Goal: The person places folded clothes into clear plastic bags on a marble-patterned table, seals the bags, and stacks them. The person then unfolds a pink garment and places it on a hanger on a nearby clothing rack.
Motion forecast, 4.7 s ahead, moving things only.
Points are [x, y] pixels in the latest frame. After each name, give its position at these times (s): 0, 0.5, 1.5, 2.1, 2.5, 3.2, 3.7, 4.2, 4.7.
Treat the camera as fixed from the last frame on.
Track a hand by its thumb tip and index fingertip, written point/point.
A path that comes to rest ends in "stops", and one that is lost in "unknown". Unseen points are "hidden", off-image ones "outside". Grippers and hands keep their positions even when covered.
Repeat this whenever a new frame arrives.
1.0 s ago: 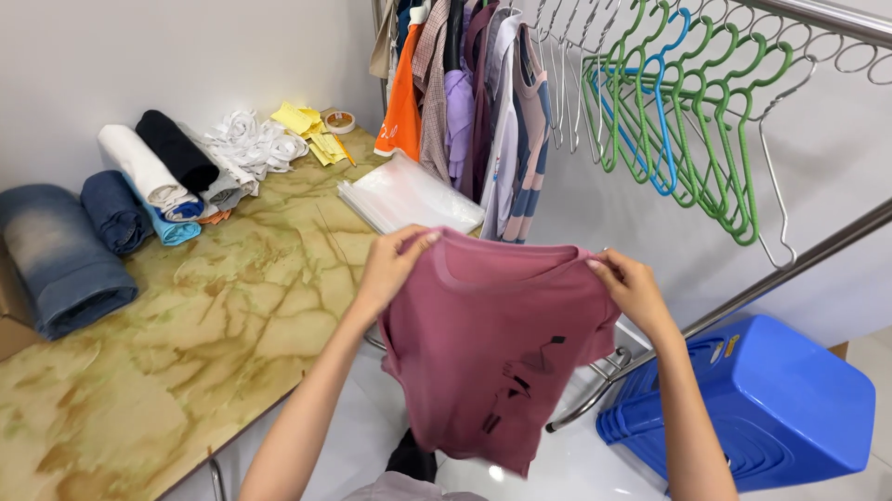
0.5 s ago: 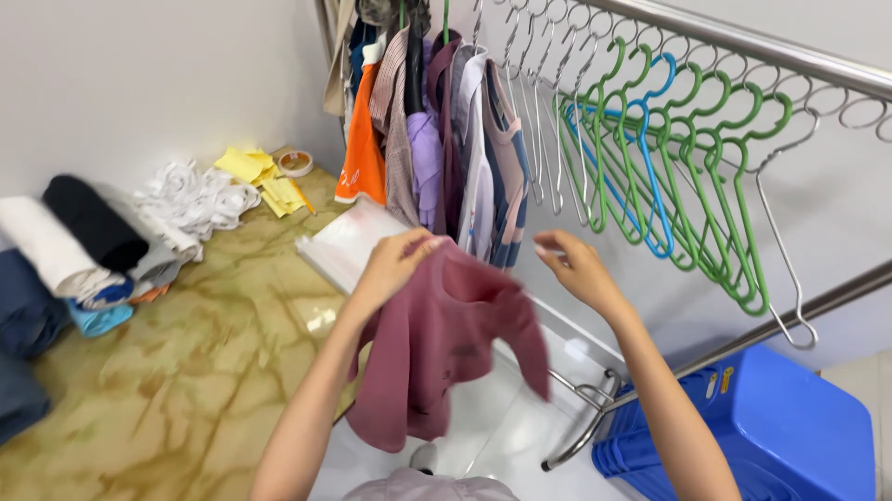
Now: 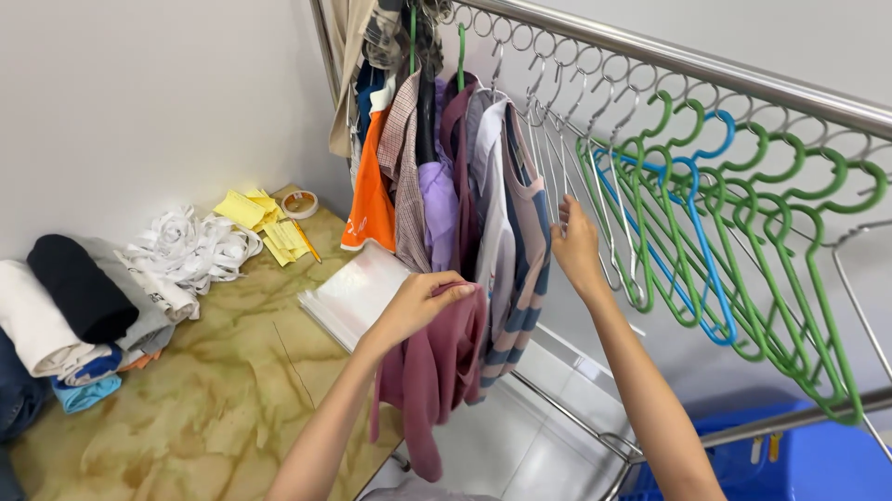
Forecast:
pink printed T-shirt: [435, 365] [445, 359] [449, 421] outside [404, 457] [421, 429] outside outside outside
silver wire hanger: hidden [563, 164] [580, 169] [583, 179] [577, 184] [610, 345] [591, 449] [534, 436] [536, 427]
left hand: [471, 286]/[473, 294] [473, 280]/[475, 290] [478, 325]/[480, 334] [438, 368]/[446, 378] [430, 303]/[437, 311] [445, 321]/[451, 331] [459, 452]/[458, 455] [472, 471]/[477, 474] [363, 455]/[371, 460]
right hand: [555, 226]/[566, 197] [562, 192]/[557, 198] [590, 187]/[577, 200] [590, 179]/[583, 190] [584, 200]/[575, 206] [604, 346]/[612, 358] [604, 382]/[610, 431] [546, 437]/[556, 471] [553, 420]/[571, 448]

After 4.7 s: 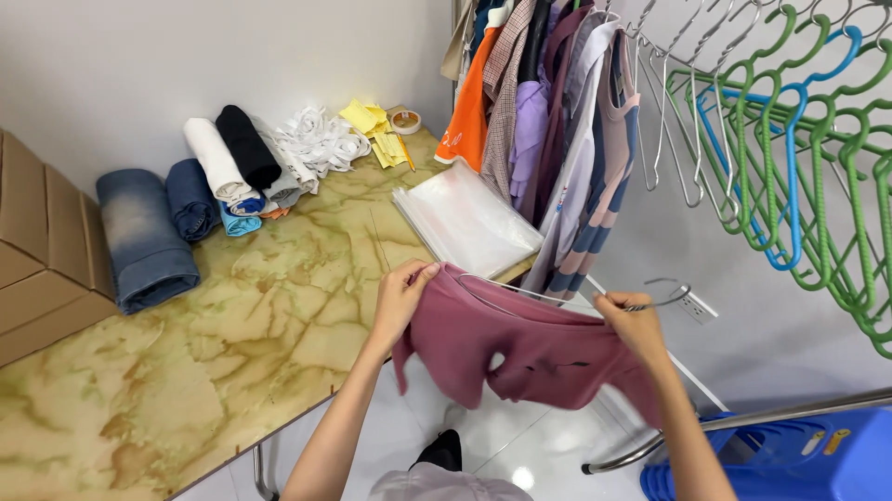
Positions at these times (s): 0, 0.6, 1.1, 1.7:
pink printed T-shirt: [516, 345] [543, 351] [554, 361] [691, 431]
silver wire hanger: [578, 303] [574, 309] [581, 302] [643, 323]
left hand: [439, 264]/[443, 272] [497, 303]/[494, 299] [507, 273]/[501, 278] [601, 268]/[600, 271]
right hand: [595, 301]/[605, 325] [560, 286]/[580, 309] [677, 355]/[674, 365] [735, 345]/[727, 364]

